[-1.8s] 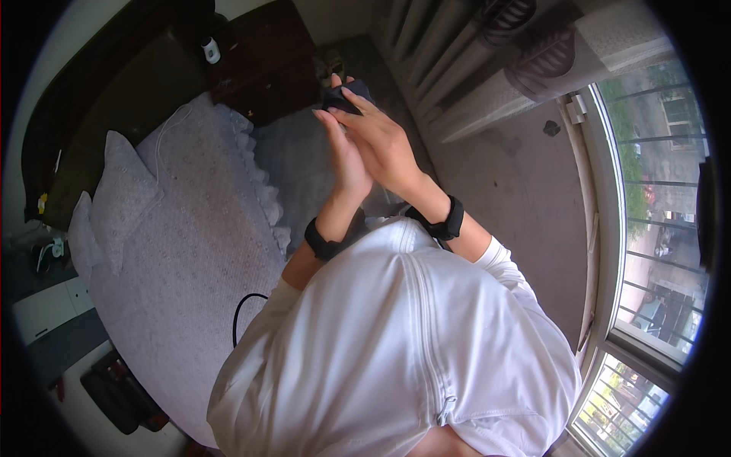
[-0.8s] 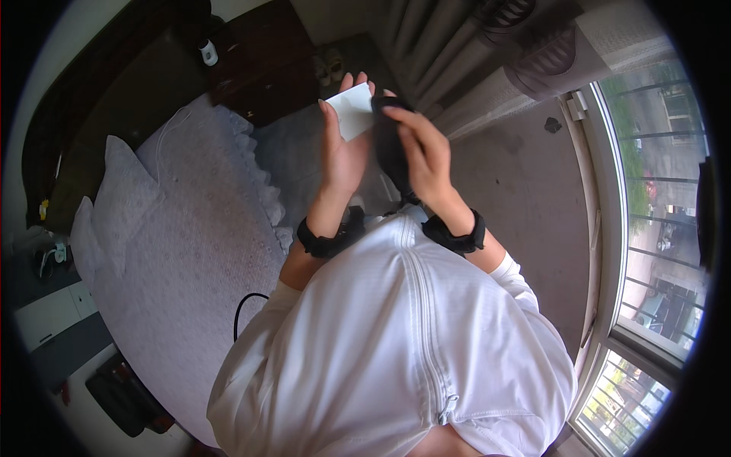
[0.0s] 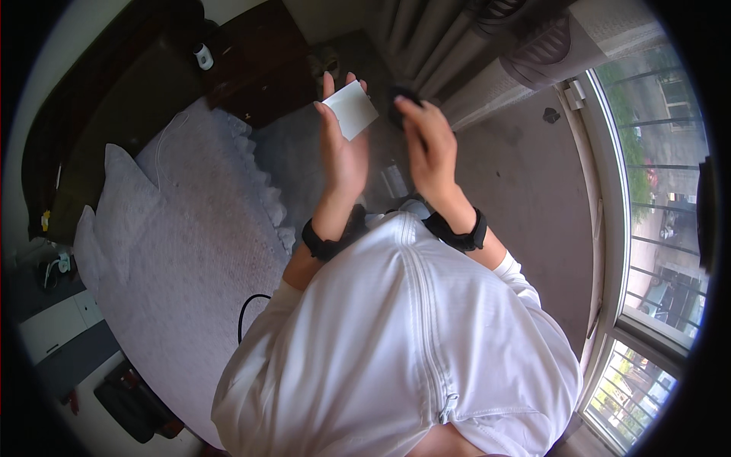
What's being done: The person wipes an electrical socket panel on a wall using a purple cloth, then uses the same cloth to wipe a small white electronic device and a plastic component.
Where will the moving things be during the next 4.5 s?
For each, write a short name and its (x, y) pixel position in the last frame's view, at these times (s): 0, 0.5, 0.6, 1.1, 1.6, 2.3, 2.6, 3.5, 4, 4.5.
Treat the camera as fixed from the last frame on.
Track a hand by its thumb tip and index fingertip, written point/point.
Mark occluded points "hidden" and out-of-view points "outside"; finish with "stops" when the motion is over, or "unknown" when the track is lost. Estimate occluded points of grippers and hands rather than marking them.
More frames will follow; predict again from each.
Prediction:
dark purple cloth: (403, 109) (388, 144) (387, 141) (383, 93) (405, 148) (397, 107) (416, 143) (406, 104) (394, 124) hidden
flat white plastic cover: (351, 110) (357, 105) (348, 105) (370, 114) (360, 107) (365, 114) (367, 117) (382, 123) (387, 134) (433, 149)
left hand: (312, 104)/(333, 73) (309, 103)/(333, 65) (303, 103)/(327, 65) (333, 98)/(365, 78) (313, 99)/(353, 71) (315, 110)/(350, 80) (314, 110)/(356, 79) (326, 117)/(372, 85) (347, 102)/(391, 91) (403, 113)/(424, 111)
right hand: (405, 127)/(396, 103) (408, 129)/(398, 114) (412, 128)/(402, 114) (397, 127)/(386, 106) (421, 118)/(413, 100) (407, 126)/(398, 110) (430, 116)/(421, 94) (417, 126)/(410, 98) (401, 148)/(391, 118) (425, 169)/(419, 152)

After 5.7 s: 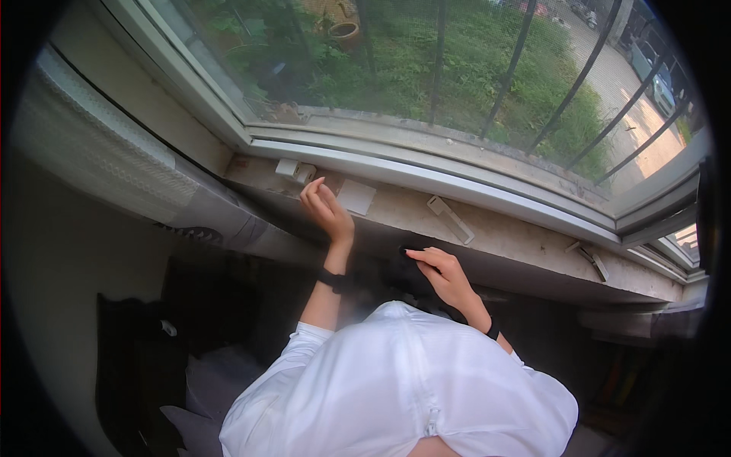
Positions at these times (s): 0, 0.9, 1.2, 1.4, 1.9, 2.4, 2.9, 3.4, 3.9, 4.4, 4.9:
dark purple cloth: (409, 268) (346, 243) (342, 248) (343, 238) (330, 233) (300, 240) (318, 277) (325, 300) (314, 301) (316, 296) (331, 301)
white USB charger: (288, 169) (288, 169) (288, 169) (295, 167) (286, 183) (290, 233) (297, 294) (305, 300) (305, 291) (304, 315) (264, 304)
left hand: (328, 186)/(328, 179) (350, 250)/(346, 244) (308, 205)/(305, 192) (308, 180)/(305, 160) (302, 195)/(299, 173) (307, 239)/(303, 221) (315, 281)/(307, 264) (314, 287)/(312, 269) (322, 289)/(316, 277) (320, 300)/(315, 286) (276, 291)/(278, 267)
right hand: (421, 263)/(410, 251) (347, 259)/(347, 220) (349, 241)/(349, 225) (353, 244)/(357, 230) (344, 234)/(346, 217) (308, 253)/(289, 236) (320, 286)/(305, 277) (326, 289)/(310, 280) (323, 304)/(308, 296) (327, 303)/(310, 295) (339, 294)/(325, 284)

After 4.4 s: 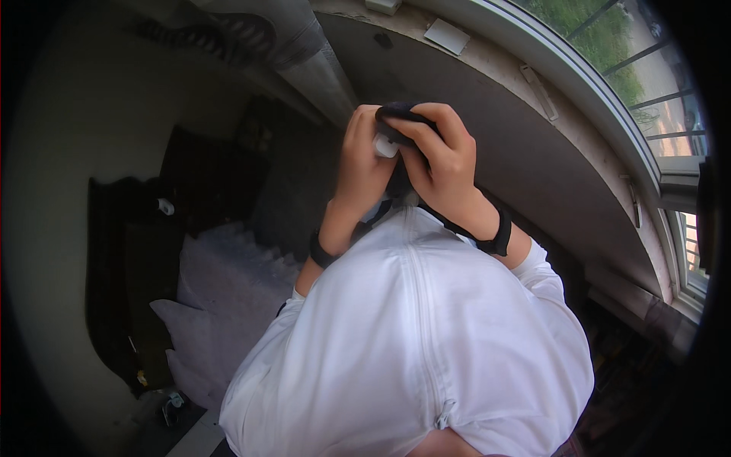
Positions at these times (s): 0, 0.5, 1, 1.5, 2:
dark purple cloth: (402, 123) (416, 136) (404, 106) (392, 112) (403, 96)
white USB charger: (386, 144) (342, 111) (343, 116) (337, 116) (328, 120)
left hand: (389, 140)/(393, 118) (348, 108)/(353, 81) (360, 117)/(346, 75) (350, 124)/(344, 74) (314, 132)/(334, 71)
right hand: (410, 137)/(399, 118) (424, 130)/(419, 109) (391, 109)/(389, 90) (381, 117)/(381, 99) (401, 88)/(402, 71)

